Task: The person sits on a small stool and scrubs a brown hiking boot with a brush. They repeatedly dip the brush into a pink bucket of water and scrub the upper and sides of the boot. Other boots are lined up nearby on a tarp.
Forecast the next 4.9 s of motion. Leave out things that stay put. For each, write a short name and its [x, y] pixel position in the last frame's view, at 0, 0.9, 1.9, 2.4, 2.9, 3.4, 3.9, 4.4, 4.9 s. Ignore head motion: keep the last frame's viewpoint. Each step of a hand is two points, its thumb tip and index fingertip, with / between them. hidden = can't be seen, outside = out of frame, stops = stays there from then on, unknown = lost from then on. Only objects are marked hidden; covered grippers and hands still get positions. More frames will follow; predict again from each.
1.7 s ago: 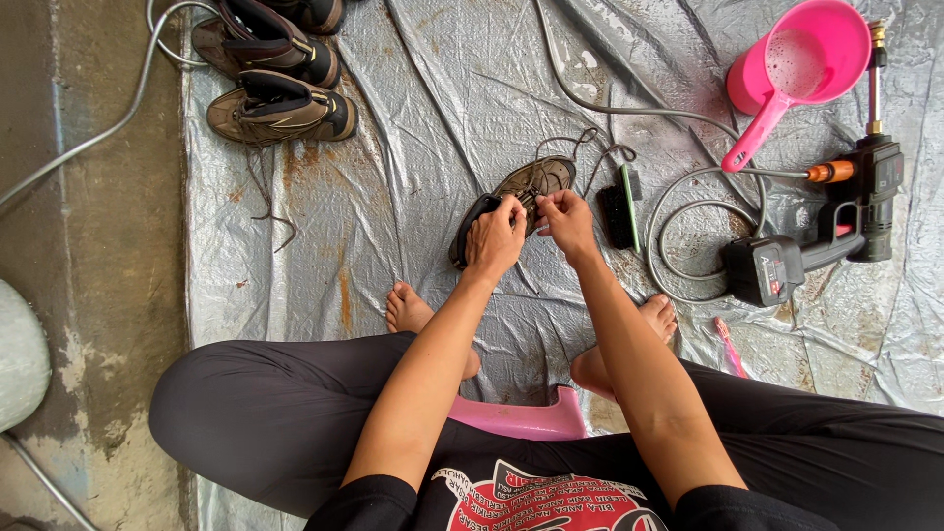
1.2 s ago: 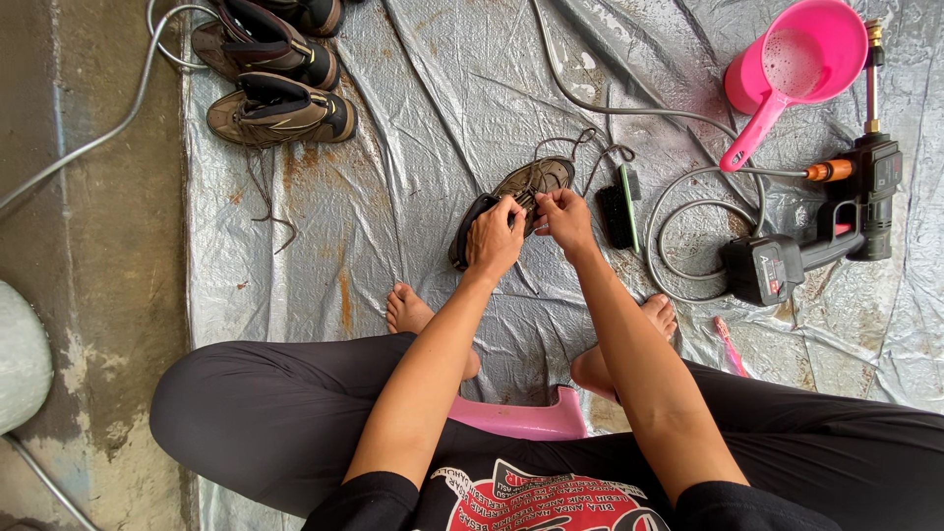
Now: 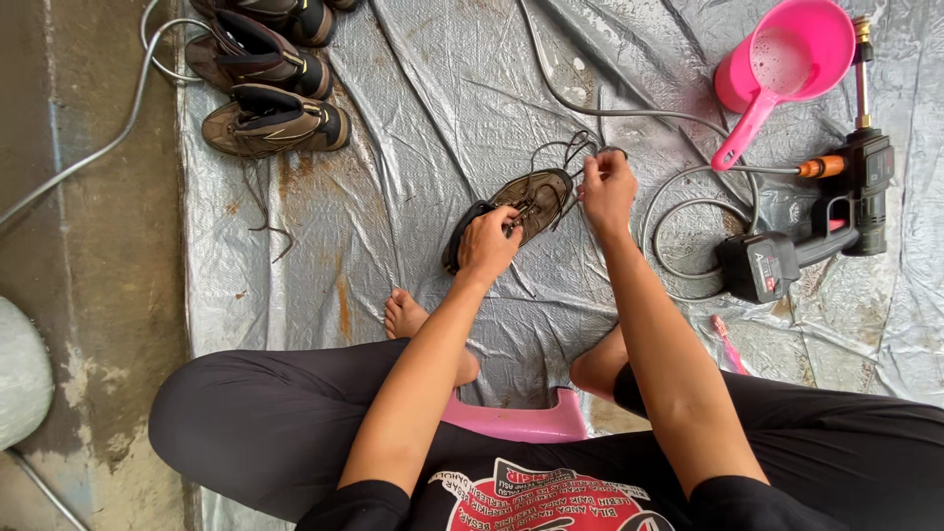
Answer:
brown hiking boot: [512, 214] [503, 217] [498, 219] [493, 218] [493, 216] [499, 221] stops
dark boot lace: [569, 201] [531, 205] [527, 207] [544, 222] [539, 216] [563, 204] [542, 207] [536, 208] [566, 179]
left hand: [518, 228]/[518, 218] [517, 243]/[485, 229] [514, 240]/[496, 229] [513, 237]/[498, 231] [514, 235]/[500, 231] [521, 238]/[516, 235] [528, 252]/[517, 227] [521, 248]/[516, 229] [522, 245]/[516, 228]
right hand: [590, 157]/[593, 163] [525, 208]/[541, 208] [529, 207]/[536, 207] [535, 205]/[546, 202] [531, 203]/[542, 209] [589, 133]/[600, 117] [540, 204]/[547, 208] [530, 212]/[543, 227] [590, 163]/[603, 172]

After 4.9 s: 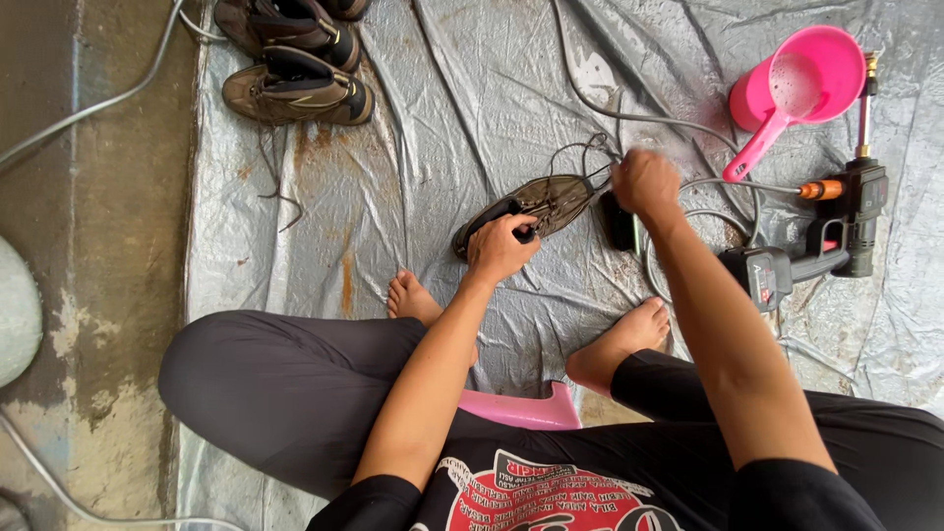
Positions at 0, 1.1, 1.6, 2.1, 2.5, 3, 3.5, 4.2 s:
dark boot lace: [586, 181] [571, 192] [559, 199] [556, 195] [558, 194] [564, 188] [587, 167] [556, 212]
left hand: [543, 238]/[536, 221] [542, 237]/[535, 221] [541, 236]/[534, 220] [540, 233]/[537, 210] [534, 226]/[550, 211] [536, 216]/[545, 206] [550, 224]/[545, 220] [539, 213]/[538, 214]
right hand: [611, 168]/[622, 179] [585, 184]/[591, 203] [567, 197]/[566, 202] [561, 198]/[569, 211] [560, 195]/[564, 205] [561, 191]/[565, 199] [621, 160]/[637, 150] [544, 220]/[556, 228]

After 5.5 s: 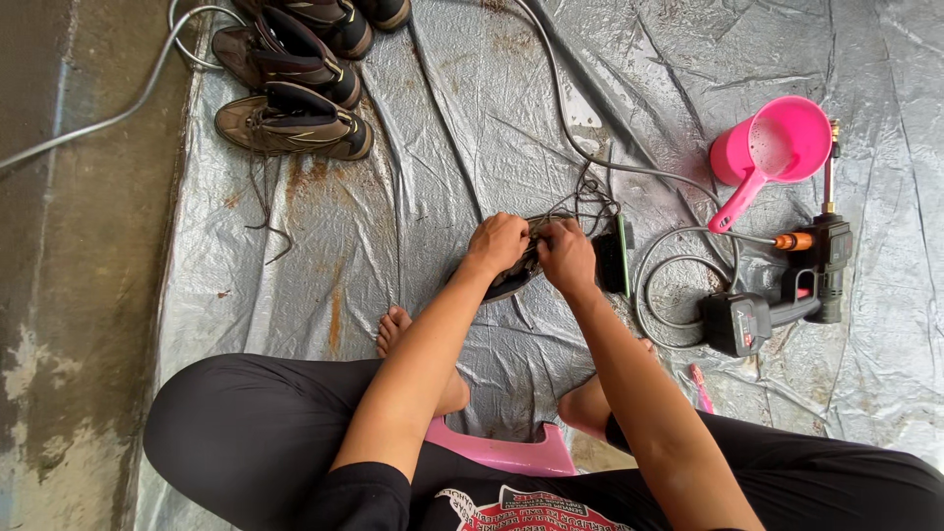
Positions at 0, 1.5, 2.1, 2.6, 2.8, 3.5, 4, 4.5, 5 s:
left hand: [526, 239]/[525, 246] [521, 236]/[522, 235] [518, 237]/[518, 237] [519, 240]/[519, 239] [516, 242]/[519, 238] [515, 239]/[515, 239] [509, 242]/[506, 226] [518, 234]/[518, 236] [517, 228]/[510, 236]
right hand: [540, 243]/[545, 237] [550, 227]/[550, 229] [557, 226]/[556, 227] [550, 234]/[548, 223] [537, 233]/[541, 230] [554, 227]/[556, 212] [580, 209]/[579, 213] [537, 236]/[533, 225] [536, 233]/[538, 227]

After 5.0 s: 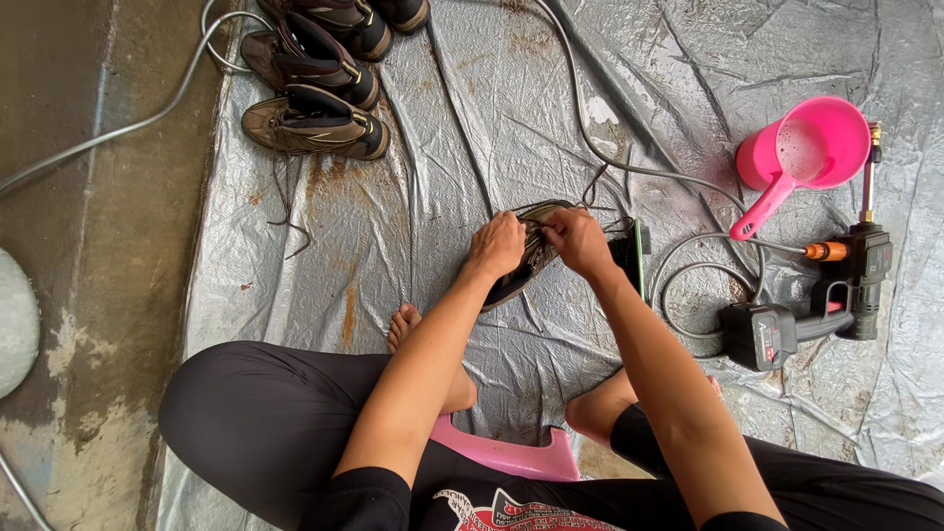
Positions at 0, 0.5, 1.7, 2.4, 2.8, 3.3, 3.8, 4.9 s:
brown hiking boot: [524, 255] [518, 258] [524, 254] [527, 250] [525, 254] [515, 257] [511, 261] [505, 262]
dark boot lace: [540, 226] [534, 222] [539, 222] [540, 219] [580, 220] [538, 240] [526, 233] [522, 232]
left hand: [523, 227]/[517, 235] [516, 236]/[509, 242] [525, 234]/[521, 229] [533, 243]/[525, 247] [528, 256]/[516, 238] [511, 234]/[510, 237] stops
right hand: [544, 233]/[546, 227] [543, 231]/[545, 228] [542, 227]/[545, 223] [547, 224]/[549, 225] [598, 211]/[603, 208] [539, 254]/[559, 246] [534, 241]/[542, 235] [537, 238]/[539, 234]

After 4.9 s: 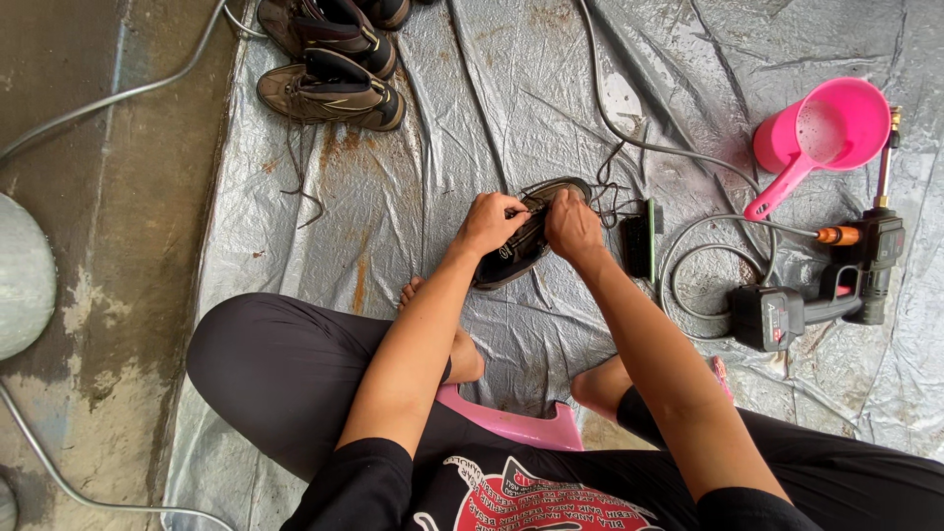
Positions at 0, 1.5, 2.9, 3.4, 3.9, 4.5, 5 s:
brown hiking boot: [524, 236] [536, 264] [543, 257] [545, 272] [544, 263] [536, 257] [537, 258]
dark boot lace: [540, 208] [562, 229] [575, 240] [569, 241] [588, 222] [576, 256] [623, 181]
left hand: [527, 214]/[529, 209] [543, 254]/[543, 253] [545, 265]/[542, 265] [560, 270]/[552, 276] [557, 267]/[551, 265] [544, 254]/[537, 254] [542, 255]/[535, 258]
right hand: [555, 214]/[558, 211] [566, 237]/[567, 232] [581, 221]/[579, 244] [589, 227]/[590, 237] [612, 192]/[601, 197] [611, 195]/[588, 201] [693, 102]/[674, 107]

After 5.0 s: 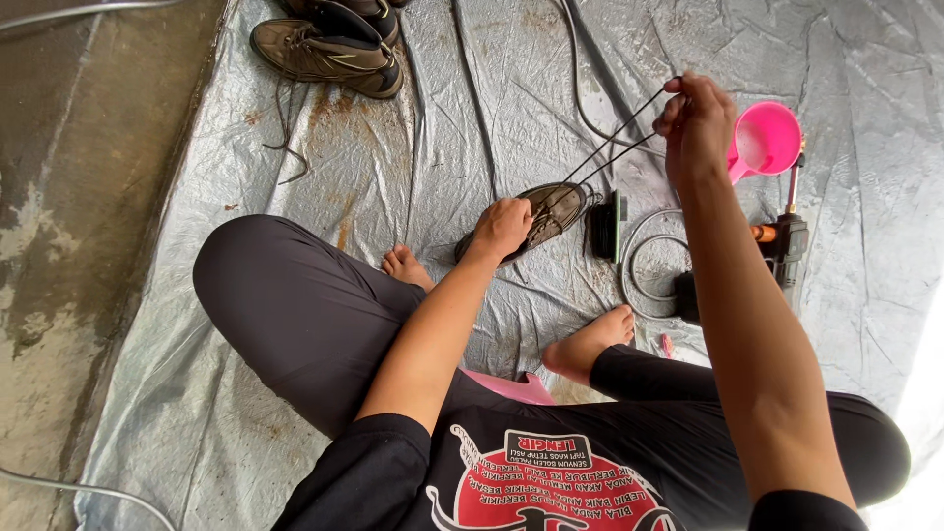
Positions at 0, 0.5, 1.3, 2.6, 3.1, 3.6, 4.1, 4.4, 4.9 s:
dark boot lace: [619, 143] [550, 210] [547, 199] [550, 194] [582, 182] [562, 223] [563, 221] [572, 223] [563, 226]
left hand: [530, 221]/[523, 224] [533, 218]/[528, 224] [529, 213]/[527, 212] [533, 189]/[523, 181] [567, 170]/[544, 182] [545, 211]/[529, 193] [553, 208]/[559, 191] [548, 210]/[554, 205] [555, 216]/[561, 218]
right hand: [684, 76]/[668, 80] [558, 207]/[557, 211] [553, 203]/[551, 201] [548, 195]/[551, 196] [600, 129]/[594, 133] [559, 229]/[562, 231] [566, 225]/[561, 228] [575, 233]/[573, 234] [553, 225]/[560, 230]

